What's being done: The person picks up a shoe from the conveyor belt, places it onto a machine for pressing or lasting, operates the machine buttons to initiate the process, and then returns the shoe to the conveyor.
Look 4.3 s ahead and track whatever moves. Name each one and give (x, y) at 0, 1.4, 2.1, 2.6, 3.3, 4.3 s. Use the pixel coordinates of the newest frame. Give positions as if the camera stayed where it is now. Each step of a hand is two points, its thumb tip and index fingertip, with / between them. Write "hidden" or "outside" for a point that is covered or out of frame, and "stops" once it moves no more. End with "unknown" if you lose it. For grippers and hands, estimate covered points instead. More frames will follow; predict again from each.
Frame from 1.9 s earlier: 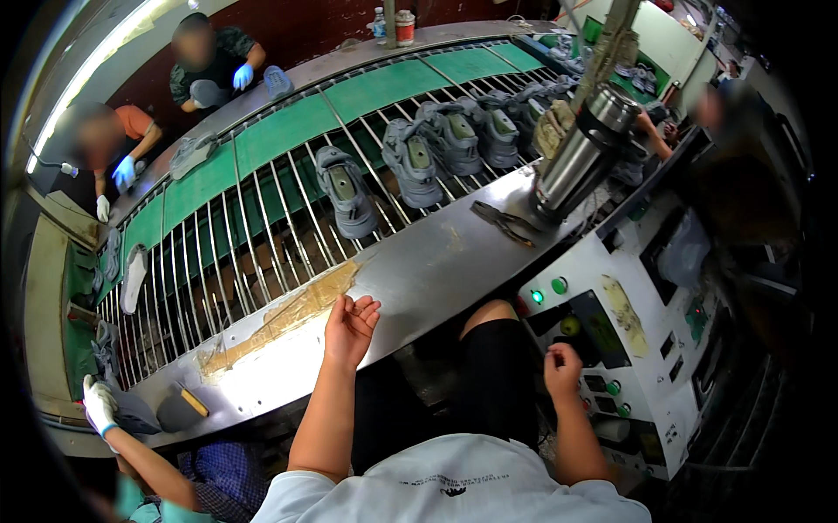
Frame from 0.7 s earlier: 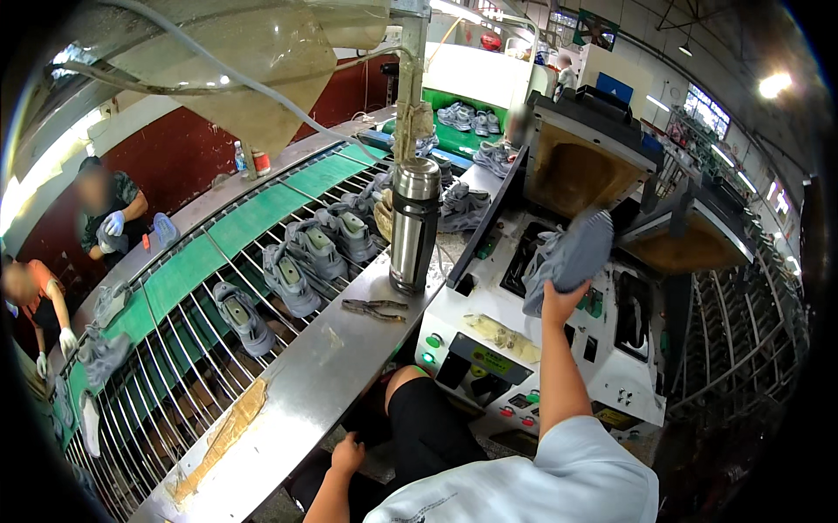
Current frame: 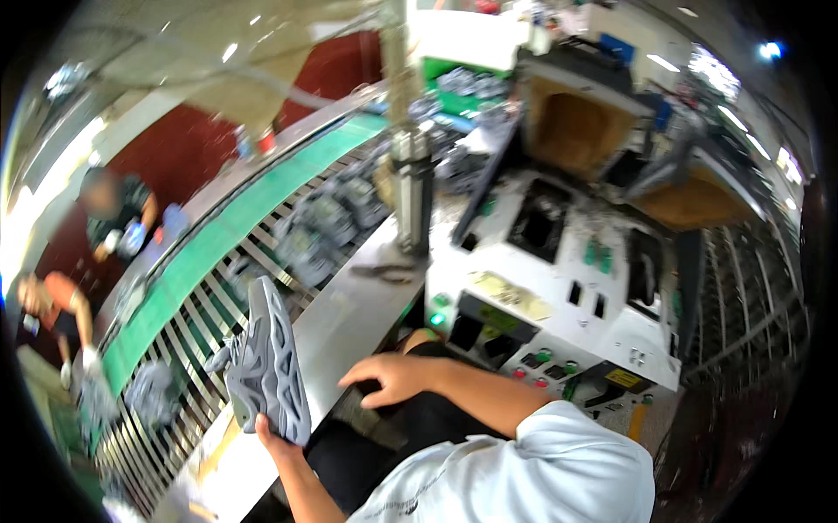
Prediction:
gray sneaker on green last: (266, 362) (244, 322) stops
gray sneaker on green last: (152, 392) (152, 392) (152, 392) (154, 393) (179, 381) (661, 283)
left hand: (261, 415)/(267, 387) (279, 399)/(259, 390) (247, 404)/(234, 394) (172, 376)/(167, 363) (165, 391)/(144, 378) (360, 415)/(361, 418)
right hand: (371, 402)/(345, 379) (561, 216)/(568, 211) (310, 386)/(298, 370) (289, 413)/(277, 398) (284, 404)/(276, 393) (670, 285)/(684, 263)

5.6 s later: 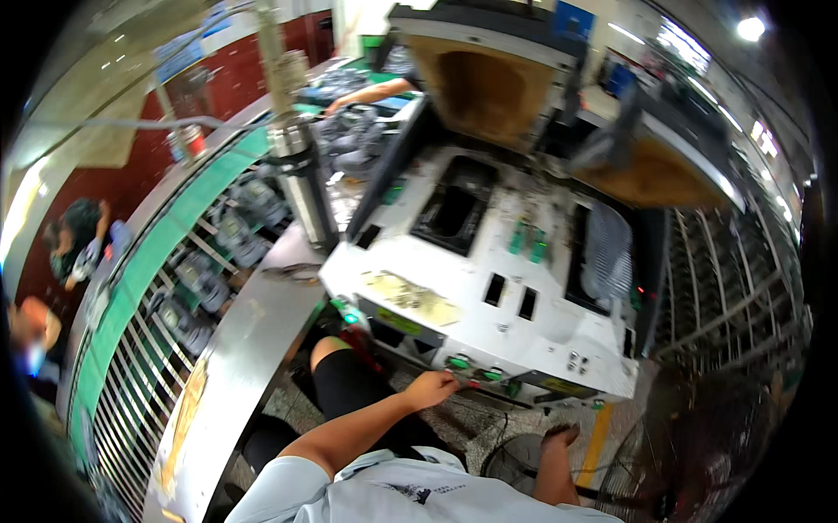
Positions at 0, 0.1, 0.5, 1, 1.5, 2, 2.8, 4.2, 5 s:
left hand: (457, 385)/(456, 385) (407, 378)/(407, 378) (228, 415)/(232, 416) (171, 400)/(175, 403) (142, 413)/(151, 417) (178, 414)/(181, 420) (179, 414)/(181, 418) (168, 410)/(175, 417) (140, 441)/(114, 425)
right hand: (579, 424)/(567, 425) (538, 414)/(530, 417) (301, 347)/(303, 344) (253, 321)/(257, 318) (256, 320)/(258, 319) unknown

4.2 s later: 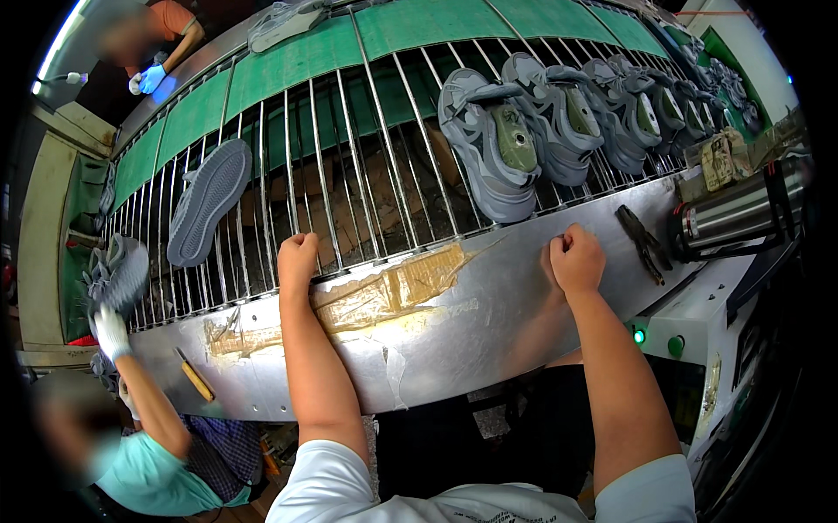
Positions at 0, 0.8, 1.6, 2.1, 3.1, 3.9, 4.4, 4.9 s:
gray sneaker on green last: hidden hidden hidden hidden (741, 455) (735, 449) (736, 441) (709, 475)
gray sneaker on green last: (209, 203) (211, 195) (315, 331) (703, 389) (754, 324) (750, 315) hidden hidden
left hand: (310, 236)/(311, 247) (215, 236)/(186, 201) (274, 370)/(319, 329) (561, 334)/(549, 333) (477, 334)/(470, 342) (588, 341)/(590, 350) (483, 374)/(485, 383) (571, 443)/(573, 427)
right hand: (561, 239)/(569, 245) (556, 243)/(563, 248) (533, 325)/(542, 289) (728, 416)/(731, 375) (768, 311)/(771, 329) (732, 452)/(735, 461) (742, 440)/(744, 452) (701, 491)/(708, 474)

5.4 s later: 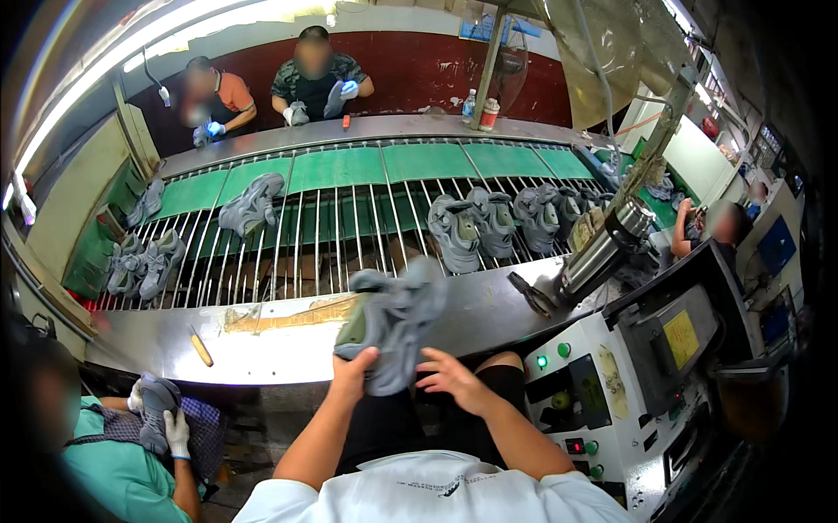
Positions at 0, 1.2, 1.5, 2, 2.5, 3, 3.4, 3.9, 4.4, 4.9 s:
gray sneaker on green last: (393, 324) (387, 242) stops
gray sneaker on green last: (251, 205) (251, 205) (233, 211) (246, 210) (296, 257) (505, 385) (676, 456) (702, 445) (697, 437) (694, 444)
left hand: (379, 351)/(369, 329) (353, 266)/(345, 259) (276, 232)/(274, 241) (261, 219)/(254, 228) (265, 221)/(261, 232) (399, 314)/(384, 337) (437, 387)/(426, 389) (409, 389)/(408, 391) (443, 394)/(439, 397) (555, 484)/(549, 480)
right hand: (439, 378)/(430, 356) (368, 299)/(369, 295) (365, 304)/(369, 304) (360, 306)/(364, 305) (348, 324)/(370, 282) (497, 447)/(541, 352) (660, 479)/(689, 462) (717, 428)/(728, 434) (696, 427)/(709, 432) outside

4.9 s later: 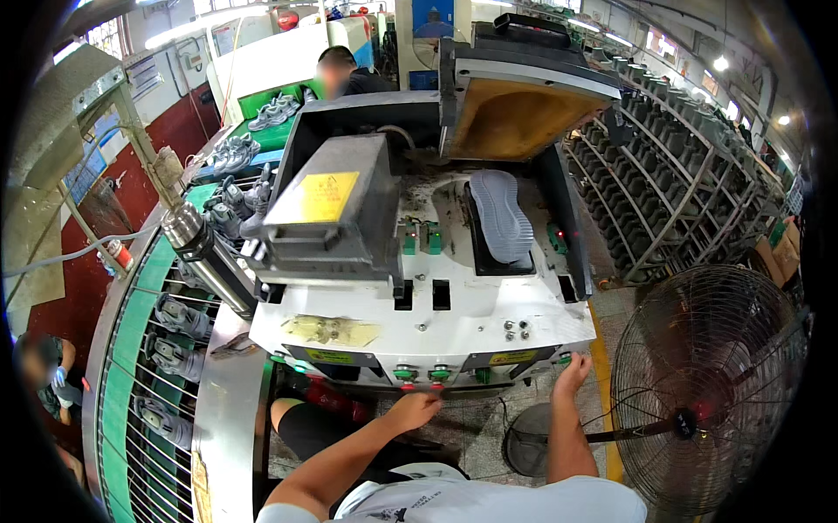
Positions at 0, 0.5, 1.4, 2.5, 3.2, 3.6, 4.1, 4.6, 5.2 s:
gray sneaker on green last: hidden (336, 227) (372, 197) (191, 480) (169, 457) stops
left hand: (436, 402)/(433, 401) (324, 406)/(325, 404) (246, 510)/(247, 508) (204, 487)/(182, 495) (177, 501)/(175, 499) (199, 505)/(200, 505) (205, 505)/(205, 504) (203, 503)/(206, 505) (194, 499)/(196, 502)
right hand: (577, 348)/(572, 353) (458, 386)/(462, 385) (344, 227)/(382, 196) (208, 433)/(205, 427) (207, 432)/(207, 430) (208, 433)/(207, 432) (208, 435)/(207, 433) stops

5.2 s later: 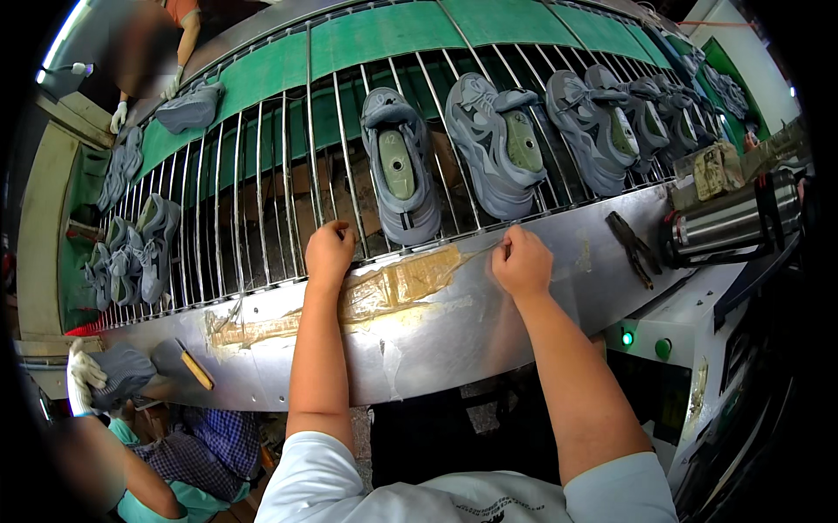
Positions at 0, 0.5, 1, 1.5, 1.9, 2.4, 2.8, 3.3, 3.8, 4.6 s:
left hand: (349, 231)/(343, 230) (354, 225)/(355, 229) (355, 223)/(352, 225) (354, 221)/(350, 225) (341, 219)/(335, 224) (347, 215)/(338, 215) (370, 219)/(356, 217) (367, 213)/(357, 202) (358, 205)/(349, 206) (354, 239)/(353, 253)

